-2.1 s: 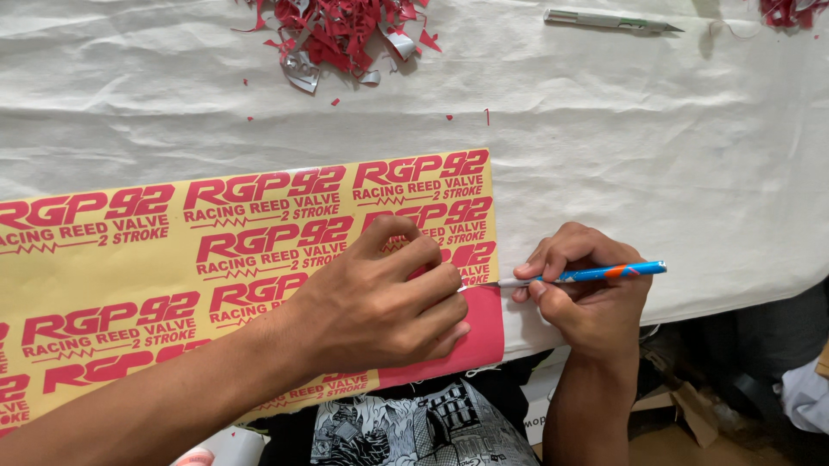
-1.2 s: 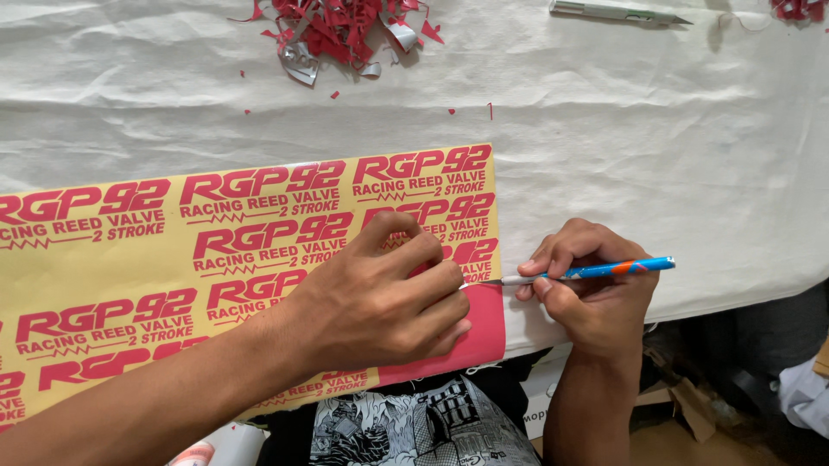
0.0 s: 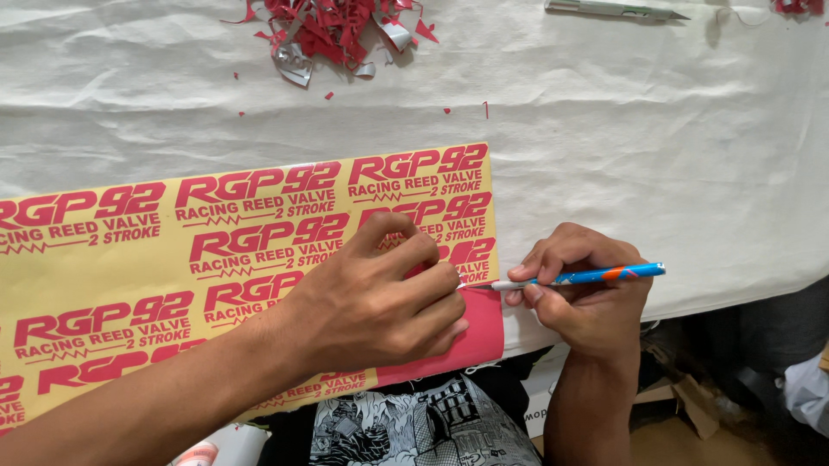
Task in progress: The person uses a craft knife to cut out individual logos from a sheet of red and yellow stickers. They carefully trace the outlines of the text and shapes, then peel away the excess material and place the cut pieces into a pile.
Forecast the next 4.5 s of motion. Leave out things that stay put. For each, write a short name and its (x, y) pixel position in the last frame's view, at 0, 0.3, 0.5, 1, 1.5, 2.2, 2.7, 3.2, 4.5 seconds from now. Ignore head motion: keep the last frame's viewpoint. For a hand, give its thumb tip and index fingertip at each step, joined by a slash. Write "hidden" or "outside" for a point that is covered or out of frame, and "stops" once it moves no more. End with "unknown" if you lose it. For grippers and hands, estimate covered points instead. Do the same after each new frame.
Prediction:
blue craft knife: (567, 278) (566, 277) (595, 262) (574, 259) (568, 265) (571, 264) (564, 268) (556, 267) (565, 254)
right hand: (520, 282)/(542, 279) (521, 283)/(541, 277) (553, 262)/(573, 260) (533, 256)/(553, 259) (530, 265)/(544, 265) (530, 266)/(550, 262) (520, 269)/(542, 270) (510, 266)/(532, 270) (525, 254)/(547, 254)

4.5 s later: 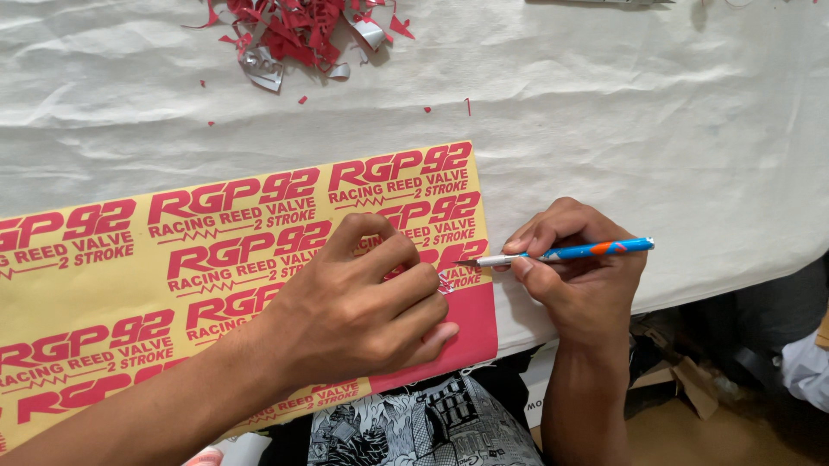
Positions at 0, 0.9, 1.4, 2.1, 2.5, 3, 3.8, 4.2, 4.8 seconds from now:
blue craft knife: (554, 254) (554, 251) (547, 266) (546, 258) (556, 261) (562, 261) stops
left hand: (468, 311)/(418, 309) (467, 310)/(416, 308) (465, 309)/(415, 310) (469, 310)/(416, 313) (469, 313)/(417, 312) (471, 311)/(418, 315) (473, 317)/(416, 311) (470, 312)/(412, 309) (464, 315)/(400, 297)
right hand: (514, 254)/(536, 254) (513, 255)/(533, 251) (503, 271)/(525, 270) (504, 258)/(524, 257) (509, 264)/(534, 261) (516, 263)/(540, 260) (528, 269)/(551, 269) (527, 266)/(544, 271) (532, 265)/(549, 266)

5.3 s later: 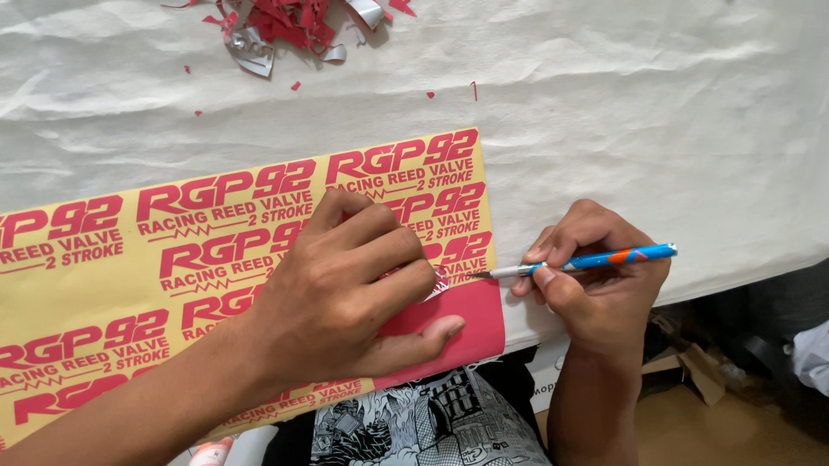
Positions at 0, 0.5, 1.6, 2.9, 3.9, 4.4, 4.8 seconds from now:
blue craft knife: (573, 263) (570, 263) (578, 266) (620, 278) (567, 282) (562, 284) (561, 289)
red and yellow sticker sheet: (220, 291) (220, 291) (220, 291) (214, 307) (215, 297) stops
left hand: (469, 312)/(401, 294) (470, 319)/(407, 297) (474, 335)/(405, 304) (487, 351)/(432, 338) (453, 353)/(406, 318) (451, 349)/(401, 319) (451, 348)/(402, 311)
right hand: (536, 258)/(554, 263) (532, 258)/(549, 265) (542, 261)/(560, 266) (612, 277)/(629, 277) (536, 276)/(557, 281) (526, 277)/(547, 281) (531, 281)/(552, 285)

